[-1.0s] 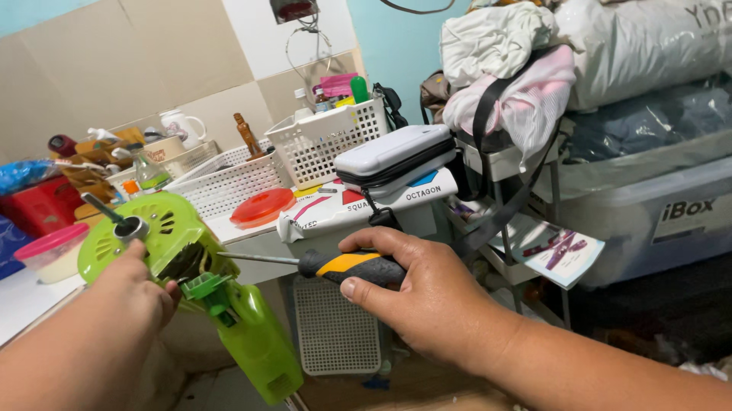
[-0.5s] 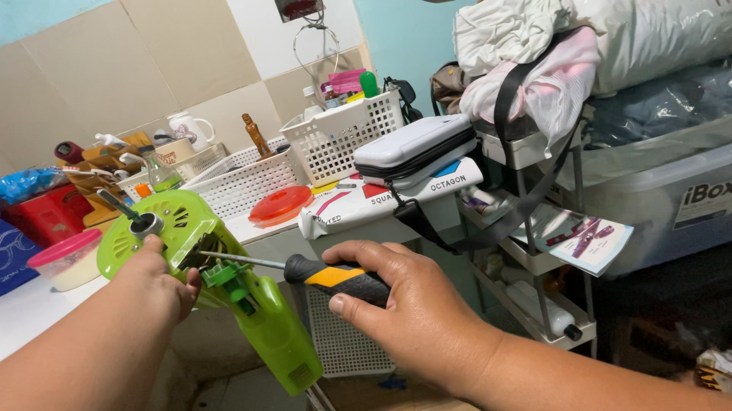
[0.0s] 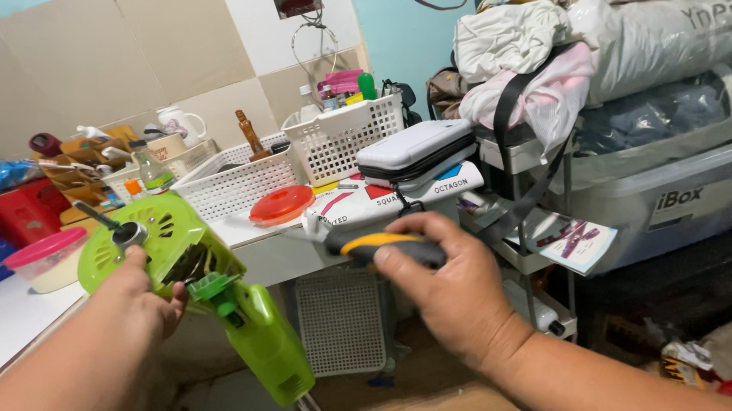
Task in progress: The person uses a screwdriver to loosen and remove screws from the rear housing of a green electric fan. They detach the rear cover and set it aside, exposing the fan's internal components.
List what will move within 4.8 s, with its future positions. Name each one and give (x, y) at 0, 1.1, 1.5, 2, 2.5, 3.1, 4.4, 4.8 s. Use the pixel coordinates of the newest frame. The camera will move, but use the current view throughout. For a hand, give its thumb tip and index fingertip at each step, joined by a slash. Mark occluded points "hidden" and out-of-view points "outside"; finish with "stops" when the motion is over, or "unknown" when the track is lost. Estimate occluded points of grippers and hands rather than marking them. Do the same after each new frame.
black and yellow screwdriver: (357, 243) (286, 195) (261, 209) (245, 219) (248, 224) (246, 224) (250, 218) (250, 218)
green electric fan body: (169, 253) (195, 265) (198, 261) (204, 259) (202, 256) (202, 257) (198, 261) (207, 259)
small metal pin: (348, 186) (348, 186) (348, 186) (348, 186) (348, 186) (348, 186) (279, 236) (269, 272)
left hand: (62, 259)/(85, 270) (161, 257)/(194, 272) (167, 255)/(199, 279) (171, 250)/(199, 280) (173, 249)/(200, 283) (172, 251)/(199, 283) (165, 258)/(196, 281) (195, 264)/(201, 302)
right hand: (381, 254)/(387, 233) (304, 203)/(302, 186) (278, 218)/(275, 198) (252, 230)/(251, 205) (258, 236)/(251, 212) (266, 237)/(248, 227) (286, 223)/(287, 236) (287, 277)/(281, 277)

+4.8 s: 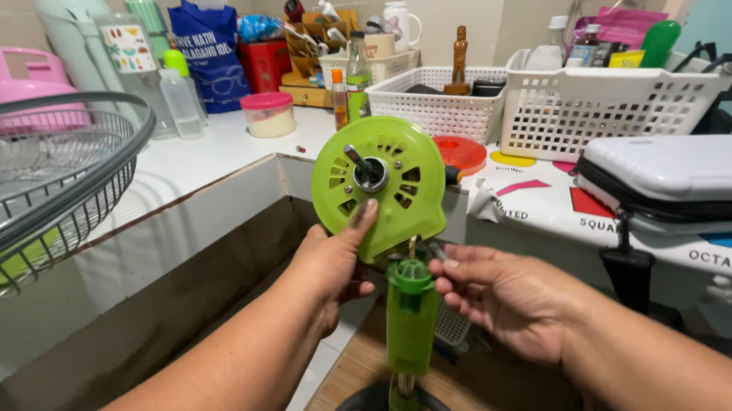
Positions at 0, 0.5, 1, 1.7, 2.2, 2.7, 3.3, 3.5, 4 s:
green electric fan body: (383, 196) (361, 208) (382, 201) (392, 188) (409, 190) (413, 195) (423, 190) (424, 189) (399, 178)
small metal pin: (439, 252) (427, 243) (425, 242) (421, 240) (458, 256) (504, 201) (505, 188) (506, 185) (506, 179)
left hand: (373, 200)/(358, 231) (356, 223)/(326, 227) (356, 211)/(321, 186) (384, 170)/(377, 136) (349, 146)/(349, 105) (390, 209)/(364, 130) (389, 174)/(361, 124) (399, 101)/(394, 101) (357, 83)/(364, 114)
right hand: (449, 262)/(442, 254) (442, 245)/(433, 239) (438, 260)/(429, 255) (439, 240)/(431, 253) (484, 251)/(466, 256) (509, 221)/(511, 195) (495, 167)/(489, 152) (494, 148)/(484, 135) (496, 194)/(488, 181)

